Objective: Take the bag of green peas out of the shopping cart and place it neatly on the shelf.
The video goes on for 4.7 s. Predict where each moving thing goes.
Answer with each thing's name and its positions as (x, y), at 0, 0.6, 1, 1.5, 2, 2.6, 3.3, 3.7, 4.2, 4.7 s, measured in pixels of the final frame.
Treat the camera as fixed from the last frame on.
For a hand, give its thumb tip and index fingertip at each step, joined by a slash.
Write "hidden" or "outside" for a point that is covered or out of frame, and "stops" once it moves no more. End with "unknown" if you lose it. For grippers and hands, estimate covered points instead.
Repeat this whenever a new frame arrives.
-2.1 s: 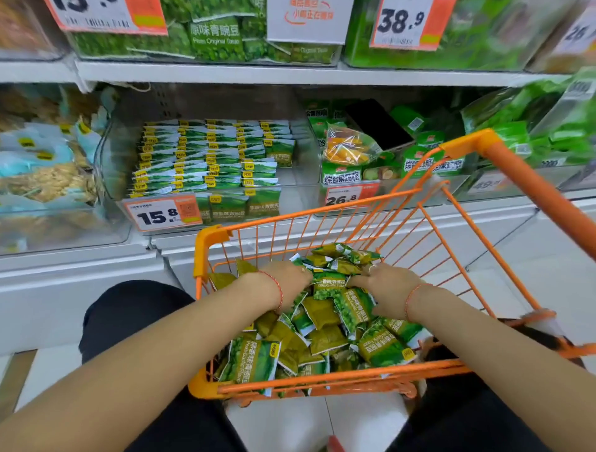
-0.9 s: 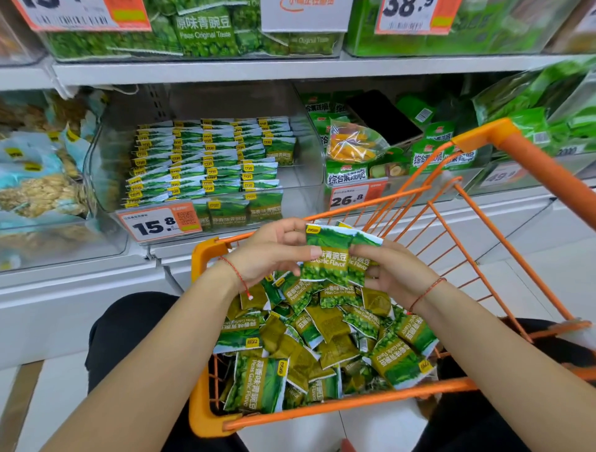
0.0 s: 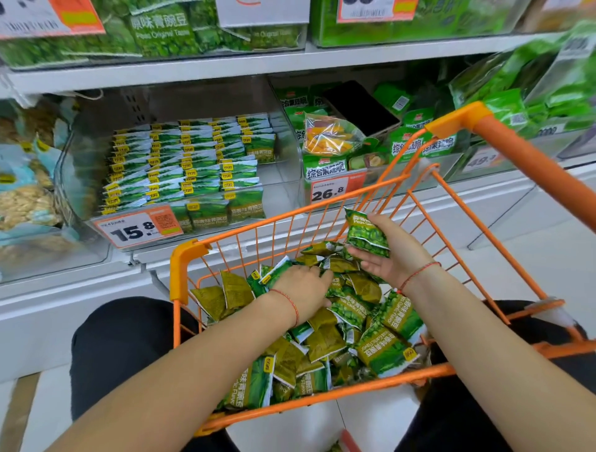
stack of green pea packets: (367, 234) (343, 237) (334, 233) (325, 229) (327, 230) (287, 230) (260, 142) (266, 153) (270, 169) (271, 164)
left hand: (328, 293)/(326, 267) (316, 219)/(326, 191) (319, 224)/(326, 208) (315, 236)/(297, 194) (322, 241)/(299, 177) (288, 259)/(295, 196) (268, 147)/(246, 135) (268, 161)/(256, 139) (272, 174)/(264, 157) (268, 170)/(265, 143)
right hand: (365, 215)/(360, 220) (344, 223)/(341, 224) (342, 217)/(328, 220) (331, 218)/(330, 213) (318, 242)/(328, 218) (278, 246)/(277, 206) (273, 152)/(276, 136) (274, 145)/(281, 131) (276, 143)/(281, 135) (275, 144)/(281, 136)

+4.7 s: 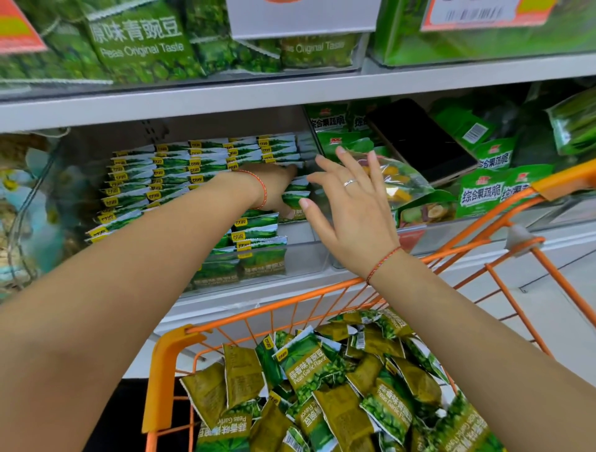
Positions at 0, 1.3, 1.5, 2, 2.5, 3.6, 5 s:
stack of green pea packets: hidden (316, 428) (316, 428) (313, 425) (341, 440) (435, 345) (388, 443)
left hand: (293, 210)/(291, 174) (310, 331)/(302, 335) (291, 372)/(288, 393) (320, 370)/(306, 372) (348, 369)/(357, 350) outside/(373, 395) (373, 359)/(374, 335)
right hand: (306, 193)/(313, 177) (365, 274)/(358, 267) (382, 329)/(386, 308) (363, 334)/(361, 316) (384, 400)/(374, 404) (430, 301)/(422, 293) (383, 363)/(360, 328)

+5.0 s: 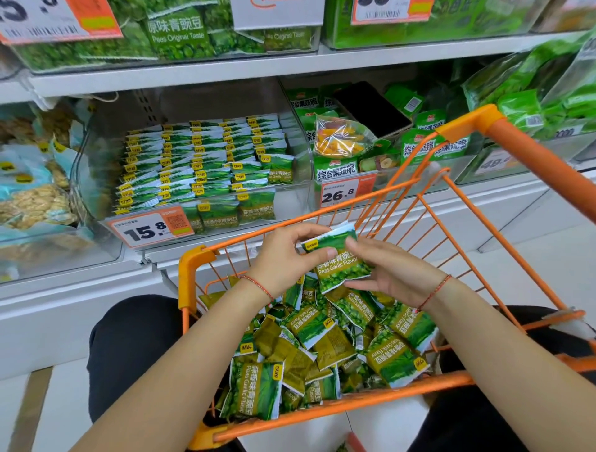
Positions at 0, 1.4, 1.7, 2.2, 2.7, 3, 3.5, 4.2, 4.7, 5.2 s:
stack of green pea packets: (337, 258) (286, 166) (282, 169) (291, 178) (285, 177) (288, 178) (282, 178) (279, 174) stops
stack of green pea packets: hidden hidden hidden hidden hidden hidden hidden (350, 295) (348, 301) (343, 263)
left hand: (337, 249)/(336, 231) (290, 175)/(280, 166) (287, 176)/(267, 169) (283, 186)/(279, 175) (288, 178)/(273, 148) (275, 180)/(274, 154) (281, 188)/(264, 150) (272, 271)/(273, 272) (234, 320)/(266, 269) (263, 272)/(286, 243)
right hand: (341, 241)/(330, 240) (297, 158)/(294, 145) (301, 154)/(297, 147) (302, 153)/(297, 150) (303, 155)/(298, 152) (304, 155)/(298, 152) (305, 157)/(298, 153) (336, 193)/(325, 196) (374, 301)/(342, 279) (338, 266)/(343, 250)

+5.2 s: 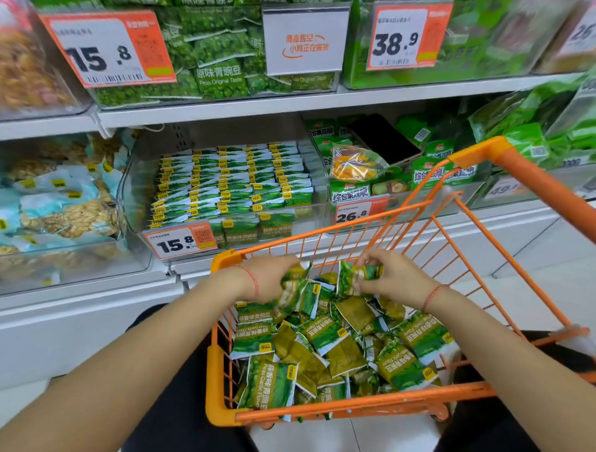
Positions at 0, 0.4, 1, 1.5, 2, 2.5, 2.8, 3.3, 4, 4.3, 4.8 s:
stack of green pea packets: (357, 278) (345, 251) (335, 260) (331, 254) (339, 263) (337, 263) (337, 274) (339, 275) (279, 167) (299, 184) (308, 203)
left hand: (280, 285)/(302, 259) (327, 257)/(313, 227) (336, 263)/(305, 214) (315, 238)/(296, 210) (329, 251)/(332, 234) (327, 255)/(332, 230) (334, 266)/(342, 240) (348, 301)/(351, 234) (292, 181)/(284, 169) (313, 195)/(296, 191) (305, 209)/(295, 195)
right hand: (351, 282)/(356, 268) (367, 243)/(372, 242) (360, 242)/(354, 247) (348, 263)/(349, 260) (349, 275)/(343, 258) (360, 256)/(362, 258) (335, 278)/(331, 258) (335, 298)/(329, 257) (336, 176)/(333, 171) (335, 186)/(328, 179) (333, 192)/(327, 188)

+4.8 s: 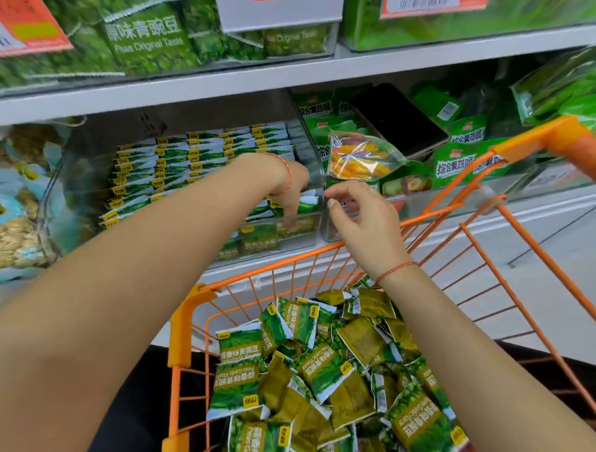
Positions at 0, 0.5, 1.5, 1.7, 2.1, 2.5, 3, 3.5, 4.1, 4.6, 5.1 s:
stack of green pea packets: (300, 212) (298, 216) (296, 222) (296, 222) (297, 224) (294, 223) stops
left hand: (297, 216)/(283, 199) (294, 227)/(282, 202) (305, 215)/(290, 202) (301, 207)/(293, 204) (300, 209)/(283, 203) (268, 222)/(258, 213) (252, 215)/(250, 213) (248, 223)/(242, 226) (286, 198)/(284, 199) (292, 229)/(282, 227) (287, 178)/(281, 186)

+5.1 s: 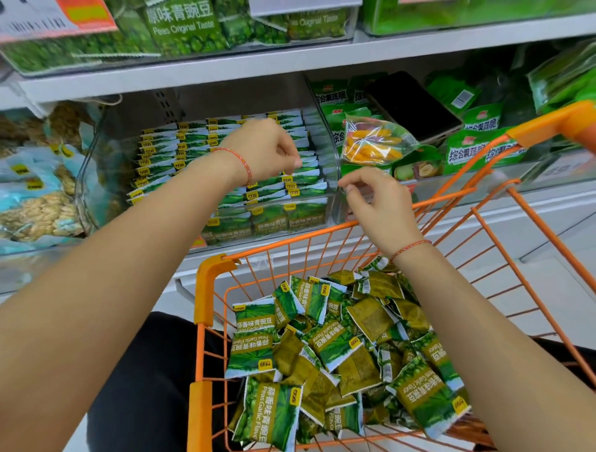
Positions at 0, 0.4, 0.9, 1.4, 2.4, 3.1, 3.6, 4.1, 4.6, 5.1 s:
stack of green pea packets: (333, 342) (333, 342) (335, 345) (339, 278) (362, 266) (451, 261) (370, 260) (351, 246) (354, 247) (358, 254)
left hand: (303, 160)/(297, 169) (326, 325)/(312, 305) (356, 352)/(327, 332) (338, 284)/(335, 245) (360, 255)/(351, 271) (414, 299)/(393, 288) (360, 245)/(353, 267) (328, 228)/(320, 219) (335, 231)/(331, 217) (344, 240)/(333, 204)
right hand: (352, 184)/(338, 182) (365, 256)/(359, 257) (392, 330)/(399, 287) (364, 277)/(367, 267) (386, 244)/(385, 254) (446, 253)/(453, 248) (390, 252)/(408, 235) (371, 258)/(382, 232) (366, 257)/(373, 228) (355, 265)/(365, 232)

